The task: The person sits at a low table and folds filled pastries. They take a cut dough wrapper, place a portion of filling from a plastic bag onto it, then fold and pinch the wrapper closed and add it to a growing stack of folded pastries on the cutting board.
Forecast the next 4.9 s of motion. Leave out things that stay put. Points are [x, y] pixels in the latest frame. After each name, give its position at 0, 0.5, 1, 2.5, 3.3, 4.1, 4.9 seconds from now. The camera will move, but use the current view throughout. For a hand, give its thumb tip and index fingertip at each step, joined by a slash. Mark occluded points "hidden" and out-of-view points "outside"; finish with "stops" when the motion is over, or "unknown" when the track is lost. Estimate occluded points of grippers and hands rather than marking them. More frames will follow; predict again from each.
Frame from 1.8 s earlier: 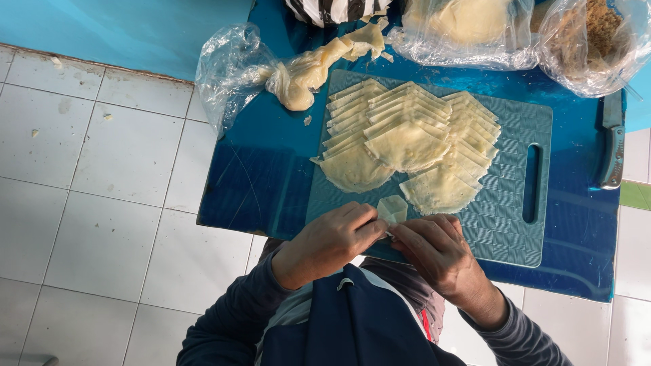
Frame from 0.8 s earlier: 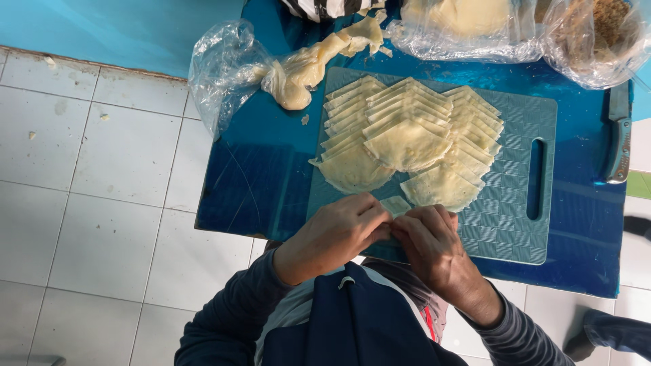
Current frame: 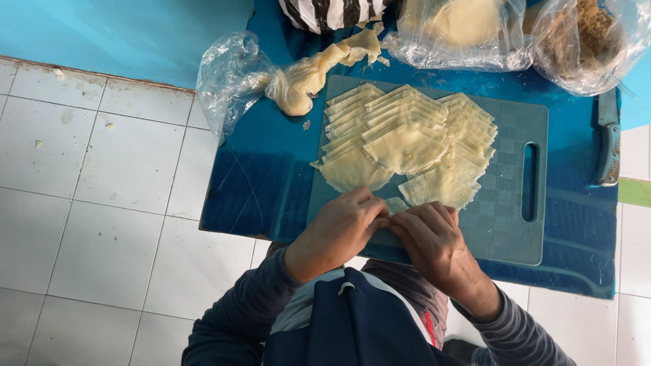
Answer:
thin dough wrapper pastry: [395, 207] [391, 206] [394, 203] [391, 217] [388, 208] [402, 248] hidden
left hand: [385, 225]/[383, 215] [383, 225]/[378, 215] [387, 211]/[383, 202] [379, 219]/[381, 209] [376, 206]/[382, 183] [374, 221]/[377, 192] [374, 218]/[376, 194]
right hand: [392, 231]/[393, 217] [396, 226]/[394, 212] [395, 222]/[394, 204] [405, 230]/[400, 210] [385, 230]/[397, 190] [413, 257]/[417, 244] [411, 305]/[407, 292]

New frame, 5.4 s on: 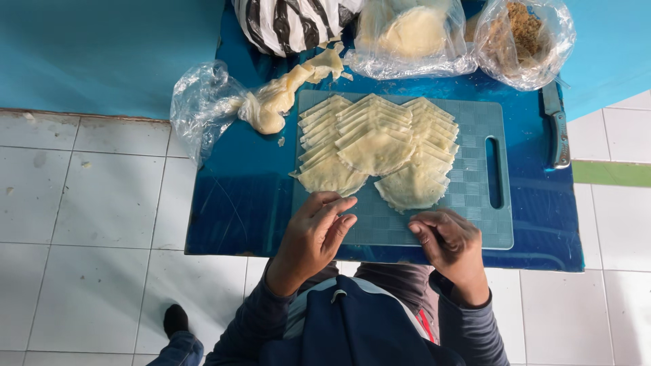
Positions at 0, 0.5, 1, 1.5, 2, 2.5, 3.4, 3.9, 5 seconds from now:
thin dough wrapper: [412, 187] [412, 187] [412, 187] [412, 187] [412, 187] [412, 187] [409, 185] [402, 189] [374, 212]
right hand: [412, 223]/[419, 225] [413, 222]/[419, 223] [424, 212]/[431, 209] [415, 215]/[421, 207] [410, 217]/[417, 205] [408, 217]/[416, 204] [407, 213]/[405, 198] [415, 197]/[414, 195] [544, 131]/[542, 131]

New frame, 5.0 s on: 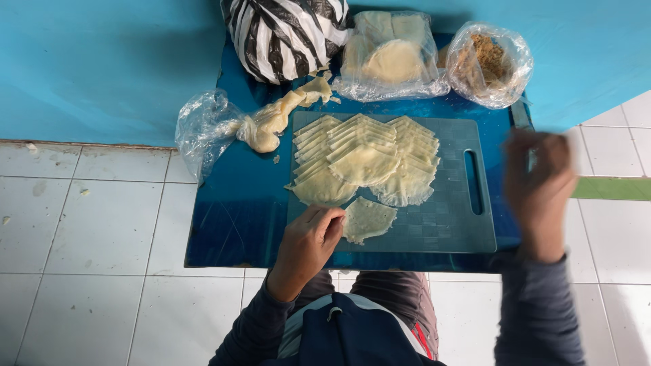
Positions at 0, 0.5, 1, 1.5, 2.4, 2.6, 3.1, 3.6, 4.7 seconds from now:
small clear plastic spoon: hidden hidden [495, 75] [490, 74] [492, 71] [495, 70] [495, 69] [496, 74] [390, 216]
right hand: [517, 141]/[516, 141] [521, 83]/[524, 85] [510, 79]/[508, 75] [506, 80]/[501, 77] [510, 73]/[506, 72] [511, 73]/[508, 70] [512, 69]/[509, 67] [517, 70]/[515, 65] [416, 219]/[406, 215]

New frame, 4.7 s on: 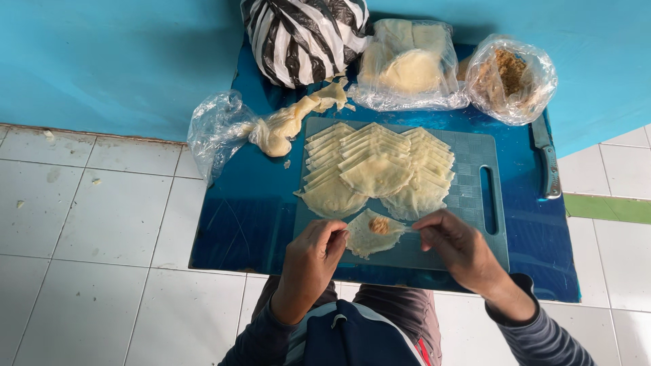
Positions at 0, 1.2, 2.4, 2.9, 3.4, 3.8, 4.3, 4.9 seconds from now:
thin dough wrapper: [373, 233] [375, 235] [376, 234] [375, 234] [375, 234] [375, 234] [376, 237] [382, 245]
small clear plastic spoon: [401, 229] [398, 236] [396, 240] [429, 221] hidden hidden hidden hidden
portion of brown filling: [379, 226] [376, 236] [373, 244] [373, 244] [373, 244] [373, 244] [373, 248] [377, 257]
left hand: [347, 235]/[343, 225] [349, 236]/[344, 226] [350, 237]/[345, 228] [350, 238]/[345, 227] [350, 240]/[346, 226] [347, 238]/[347, 226] [354, 242]/[353, 228] [367, 247]/[369, 232]
right hand: [428, 234]/[417, 229] [418, 246]/[412, 236] [433, 247]/[415, 242] [458, 234]/[454, 226] [541, 109]/[554, 90] [414, 239]/[408, 222] [413, 250]/[403, 234] [411, 258]/[405, 242]

